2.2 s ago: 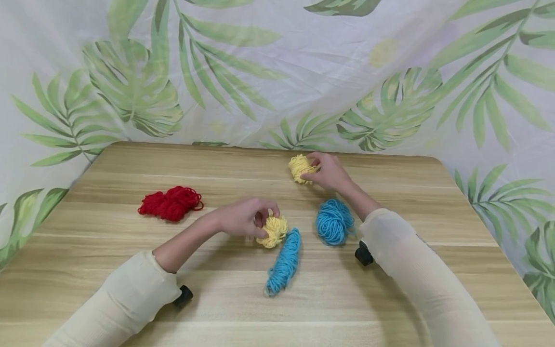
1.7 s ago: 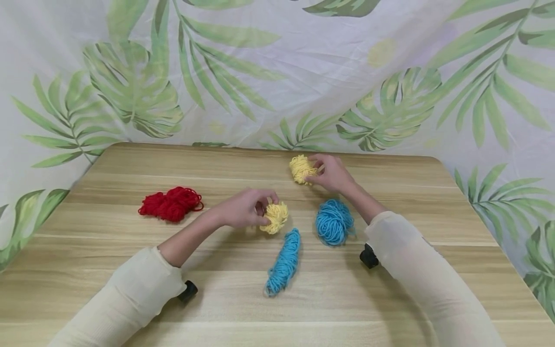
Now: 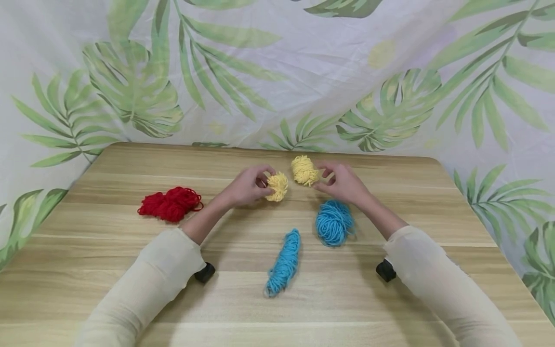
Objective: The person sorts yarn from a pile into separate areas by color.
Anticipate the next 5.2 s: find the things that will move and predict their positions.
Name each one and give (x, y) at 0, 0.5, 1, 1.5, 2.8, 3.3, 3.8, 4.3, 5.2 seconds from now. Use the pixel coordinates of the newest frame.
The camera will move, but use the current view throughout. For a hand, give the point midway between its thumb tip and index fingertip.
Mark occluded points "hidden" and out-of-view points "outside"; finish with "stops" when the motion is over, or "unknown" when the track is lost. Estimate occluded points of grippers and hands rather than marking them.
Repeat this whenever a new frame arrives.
small yellow yarn ball: (277, 187) (279, 180) (280, 176) (282, 172) stops
left hand: (265, 185) (268, 178) (270, 173) (272, 169) (275, 168) (273, 169) (273, 170) (275, 178) (275, 207)
right hand: (305, 176) (307, 184) (312, 191) (317, 195) (320, 216) (320, 217) (321, 217) (322, 217) (328, 213)

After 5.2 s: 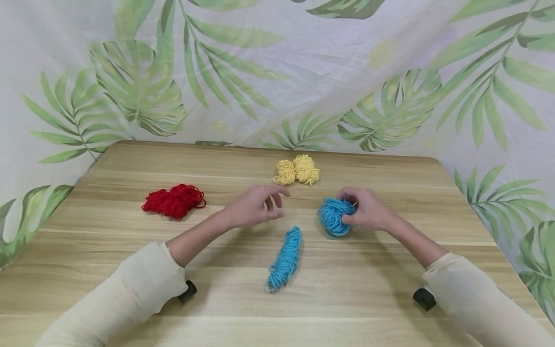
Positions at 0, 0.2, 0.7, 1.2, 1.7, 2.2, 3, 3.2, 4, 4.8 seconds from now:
round blue yarn ball: (336, 217) (339, 214) (348, 209) (357, 203) (372, 196) (384, 193) (395, 194) stops
elongated blue yarn skein: (285, 259) (285, 259) (285, 259) (285, 259) (288, 258) (287, 257) (288, 257) (287, 257) (289, 256) (298, 249)
left hand: (277, 205) (281, 214) (286, 234) (287, 248) (287, 252) (286, 251) (287, 252) (287, 251) (288, 251) (295, 243)
right hand: (329, 211) (331, 208) (340, 203) (349, 197) (364, 191) (376, 187) (387, 190) stops

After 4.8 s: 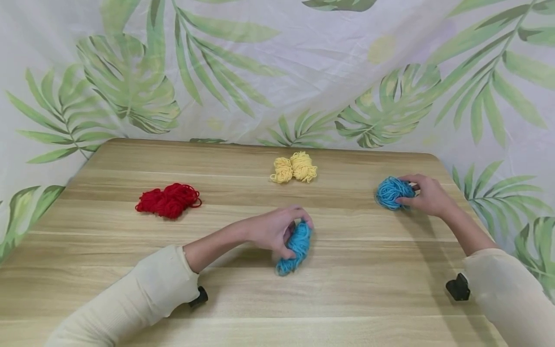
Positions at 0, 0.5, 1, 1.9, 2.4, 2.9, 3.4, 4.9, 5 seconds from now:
elongated blue yarn skein: (296, 248) (304, 242) (312, 236) (326, 226) (335, 217) (347, 210) (357, 205) (372, 196) (372, 196)
left hand: (292, 242) (299, 236) (306, 230) (321, 219) (328, 211) (339, 204) (349, 199) (362, 189) (362, 189)

